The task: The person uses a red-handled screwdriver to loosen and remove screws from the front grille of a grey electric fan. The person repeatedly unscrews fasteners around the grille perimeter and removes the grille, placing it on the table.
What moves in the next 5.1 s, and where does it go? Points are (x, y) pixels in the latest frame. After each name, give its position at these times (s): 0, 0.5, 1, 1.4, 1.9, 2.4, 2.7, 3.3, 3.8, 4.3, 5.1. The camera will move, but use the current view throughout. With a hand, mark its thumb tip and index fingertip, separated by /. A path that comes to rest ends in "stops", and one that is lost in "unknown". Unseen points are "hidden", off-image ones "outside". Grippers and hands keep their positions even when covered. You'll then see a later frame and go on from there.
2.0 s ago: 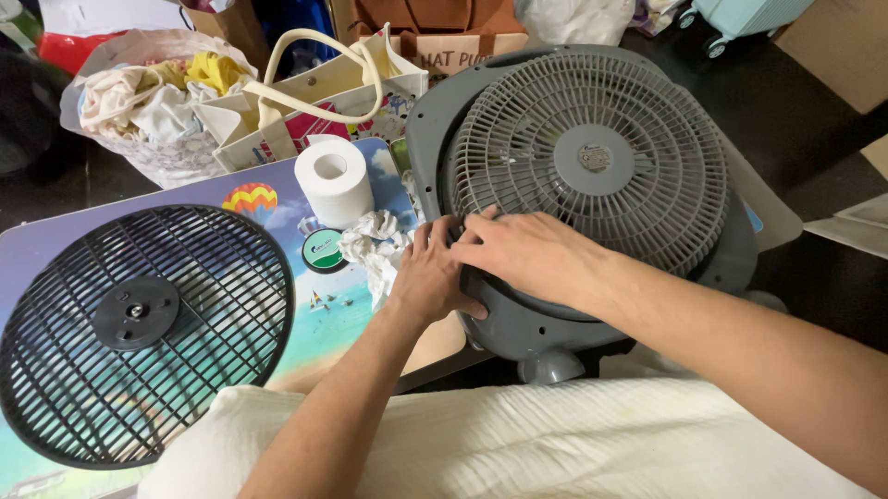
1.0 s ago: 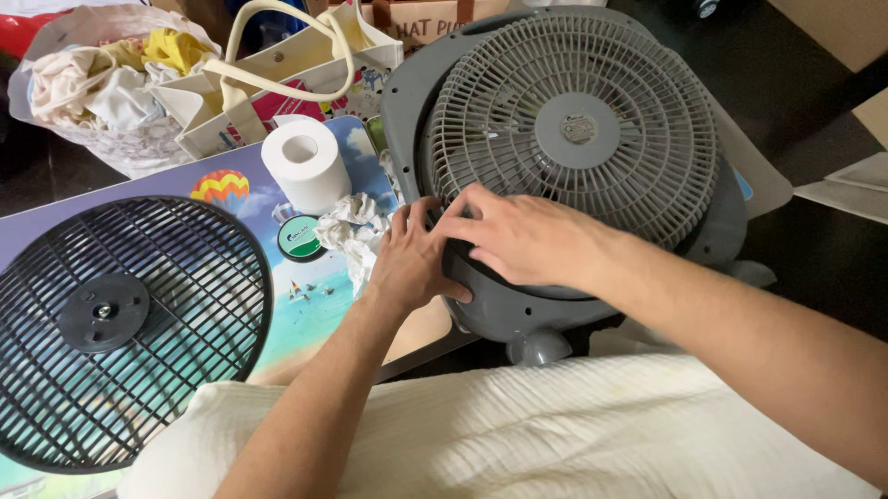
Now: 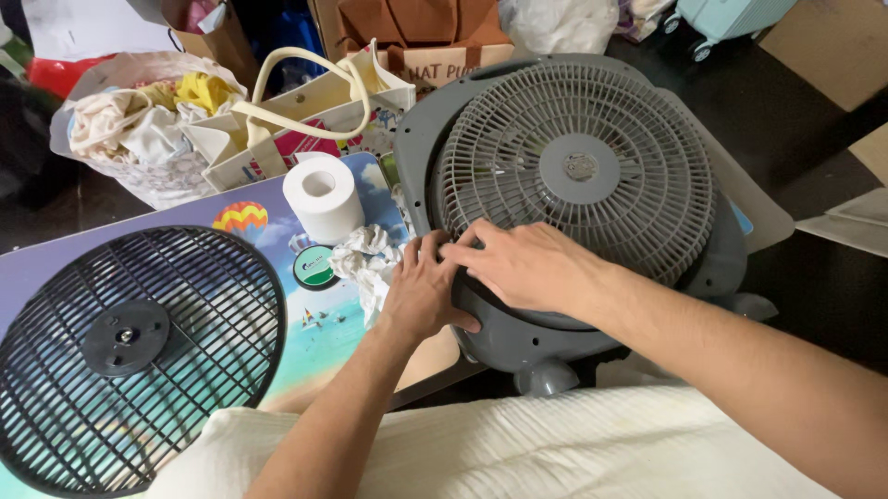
grey electric fan: (570, 198) (570, 198) (570, 198) (570, 198) (570, 198) (570, 198) (583, 194) (596, 188) (604, 186) (588, 196) (596, 194)
red-handled screwdriver: hidden hidden hidden hidden hidden (520, 229) (573, 238) (615, 244) (623, 232) (724, 207) (712, 183)
left hand: (468, 335)/(468, 233) (468, 337)/(473, 230) (467, 337)/(472, 238) (468, 337)/(471, 231) (469, 335)/(471, 231) (479, 332)/(457, 221) (454, 333)/(468, 262) (497, 352)/(499, 279) (492, 318)/(486, 267) (490, 336)/(475, 283) (491, 320)/(491, 279)
right hand: (487, 279)/(428, 247) (491, 282)/(471, 267) (482, 277)/(445, 267) (485, 285)/(458, 265) (502, 273)/(450, 260) (518, 238)/(521, 207) (603, 217)/(597, 219) (644, 218)/(638, 221) (650, 224)/(640, 217) (757, 207)/(736, 202) (735, 190)/(726, 177)

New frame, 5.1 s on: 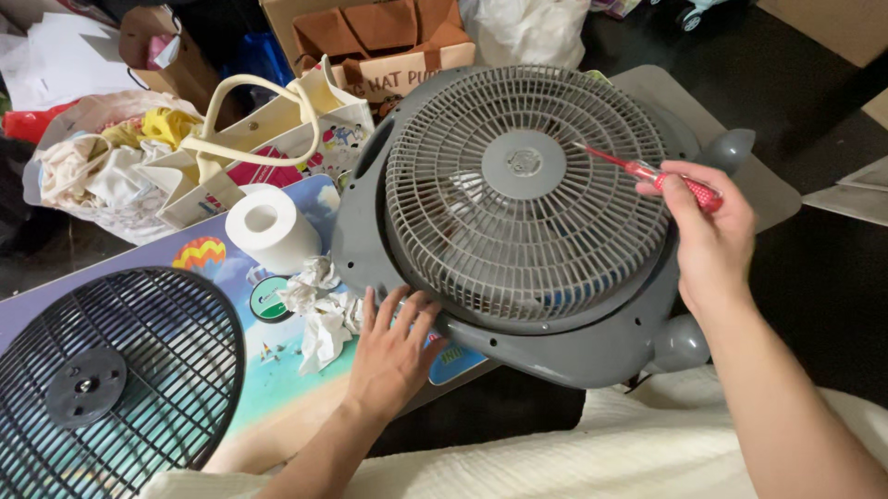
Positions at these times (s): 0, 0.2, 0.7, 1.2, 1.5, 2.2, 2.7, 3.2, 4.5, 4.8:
red-handled screwdriver: (649, 175) (576, 214) (554, 226) (518, 245) (472, 242) (473, 249) (472, 246) (464, 254) stops
small screw: hidden hidden hidden hidden hidden hidden (285, 344) (414, 297) (441, 300) hidden
left hand: (443, 341)/(437, 300) (467, 349)/(461, 313) (450, 359)/(447, 320) (439, 361)/(454, 327) (438, 361)/(440, 320) (326, 308)/(325, 295) (288, 346)/(286, 338) (409, 310)/(408, 297) (441, 305)/(433, 298) (439, 328)/(423, 295)
right hand: (672, 179)/(665, 166) (595, 227)/(592, 207) (576, 230)/(570, 220) (541, 242)/(532, 230) (480, 278)/(474, 252) (490, 280)/(478, 266) (488, 276)/(478, 263) (481, 280)/(480, 247) stops

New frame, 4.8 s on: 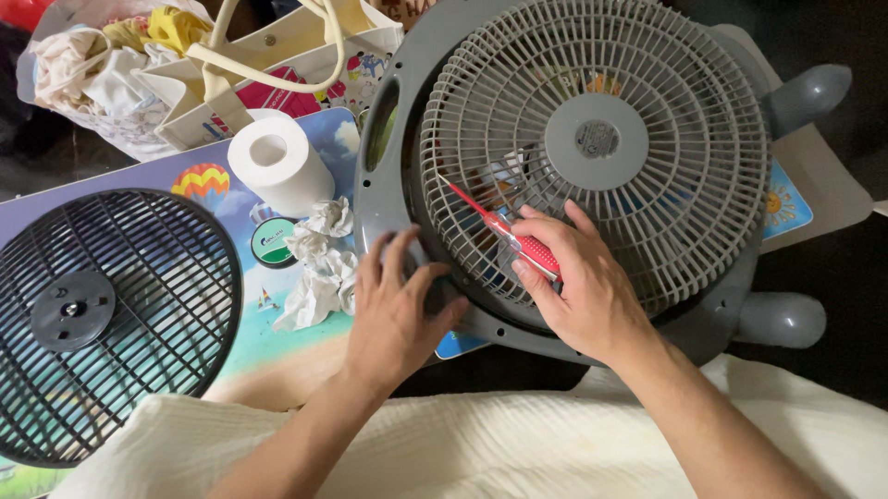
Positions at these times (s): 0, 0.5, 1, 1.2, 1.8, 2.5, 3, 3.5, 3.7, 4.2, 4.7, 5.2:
red-handled screwdriver: (501, 227) (533, 289) (508, 287) (508, 288) (500, 293) (495, 301) (492, 298) (489, 295) (483, 293) hidden hidden hidden
left hand: (458, 307)/(444, 269) (449, 327)/(426, 211) (450, 327)/(439, 215) (449, 330)/(440, 220) (451, 332)/(438, 223) stops
right hand: (517, 264)/(519, 227) (547, 305)/(550, 276) (520, 302)/(522, 276) (517, 301)/(519, 275) (508, 305)/(511, 279) (481, 299)/(461, 278) (480, 306)/(462, 287) (499, 302)/(481, 281) (495, 301)/(477, 279) (492, 304)/(471, 281) (484, 302)/(462, 277) (471, 300)/(457, 283)

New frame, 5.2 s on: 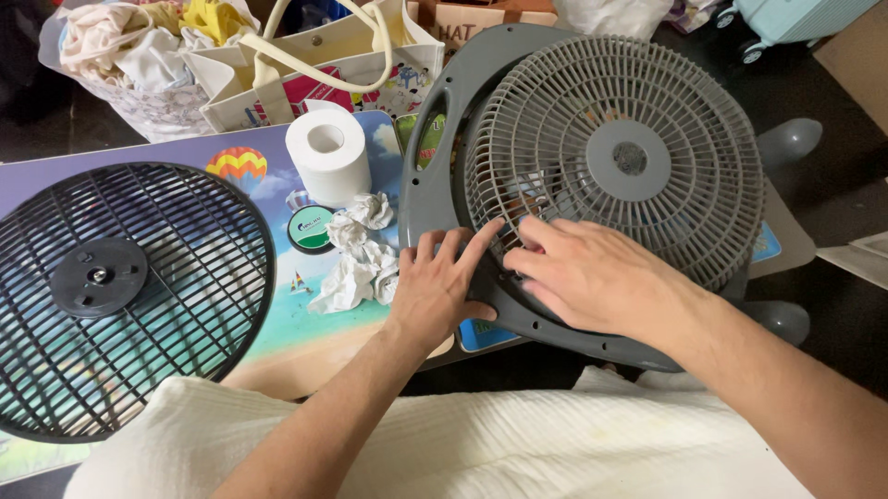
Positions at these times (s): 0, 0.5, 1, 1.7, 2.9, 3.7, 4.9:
right hand: (531, 286)/(519, 268) (526, 289)/(507, 263) (530, 288)/(524, 270) (536, 280)/(512, 259) (534, 283)/(514, 262) (526, 283)/(506, 242) (511, 281)/(520, 256)

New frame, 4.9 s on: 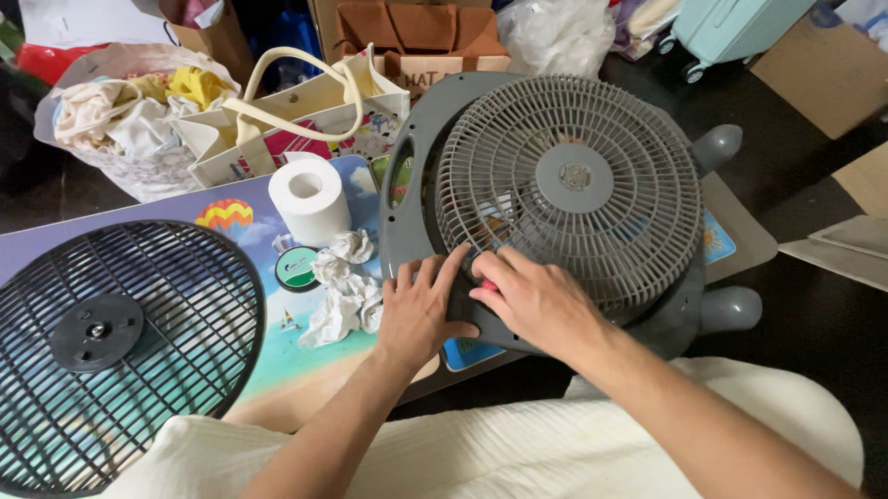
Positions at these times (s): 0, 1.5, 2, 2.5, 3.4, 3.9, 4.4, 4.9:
red-handled screwdriver: (487, 284) (650, 237) (546, 271) (527, 254) (537, 262) (548, 260) stops
crumpled white tissue: (330, 319) (330, 319) (330, 319) (330, 319) (330, 319) (330, 319) (315, 312) (274, 294)
left hand: (473, 338)/(464, 245) (451, 327)/(455, 274) (459, 358)/(465, 284) (485, 380)/(480, 306) (399, 305)/(403, 276) (294, 294)/(292, 279) (330, 323)/(319, 306) (349, 304)/(348, 283)
right hand: (478, 298)/(484, 275) (705, 198)/(676, 213) (559, 226)/(552, 239) (549, 217)/(542, 225) (539, 248)/(549, 242) (559, 244)/(564, 237) stops

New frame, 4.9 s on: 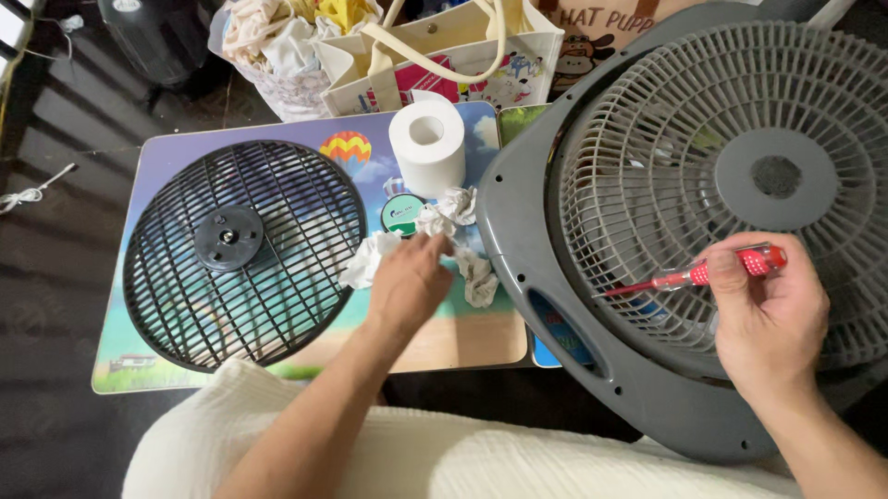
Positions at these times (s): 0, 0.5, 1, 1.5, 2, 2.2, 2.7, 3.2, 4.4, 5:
red-handled screwdriver: (691, 276) (693, 282) (678, 293) (682, 297) (672, 307) (675, 307) (678, 304) (682, 298) (680, 297) (676, 303)
small screw: hidden hidden (556, 282) (572, 288) (584, 293) hidden hidden hidden hidden hidden
left hand: (444, 271)/(446, 250) (416, 271)/(408, 270) (545, 276)/(554, 279) (565, 300)/(567, 286) (578, 301)/(576, 287) (570, 299)/(568, 289) (571, 296)/(560, 283) (570, 298)/(560, 285) (573, 296)/(554, 281) (573, 292)/(564, 278)
right hand: (718, 256)/(726, 255) (707, 269)/(721, 256) (677, 294)/(701, 272) (672, 304)/(704, 277) (649, 322)/(682, 288) (652, 321)/(686, 287) (651, 312)/(683, 285) (656, 306)/(687, 280) (653, 307)/(683, 279) (649, 313)/(680, 284)

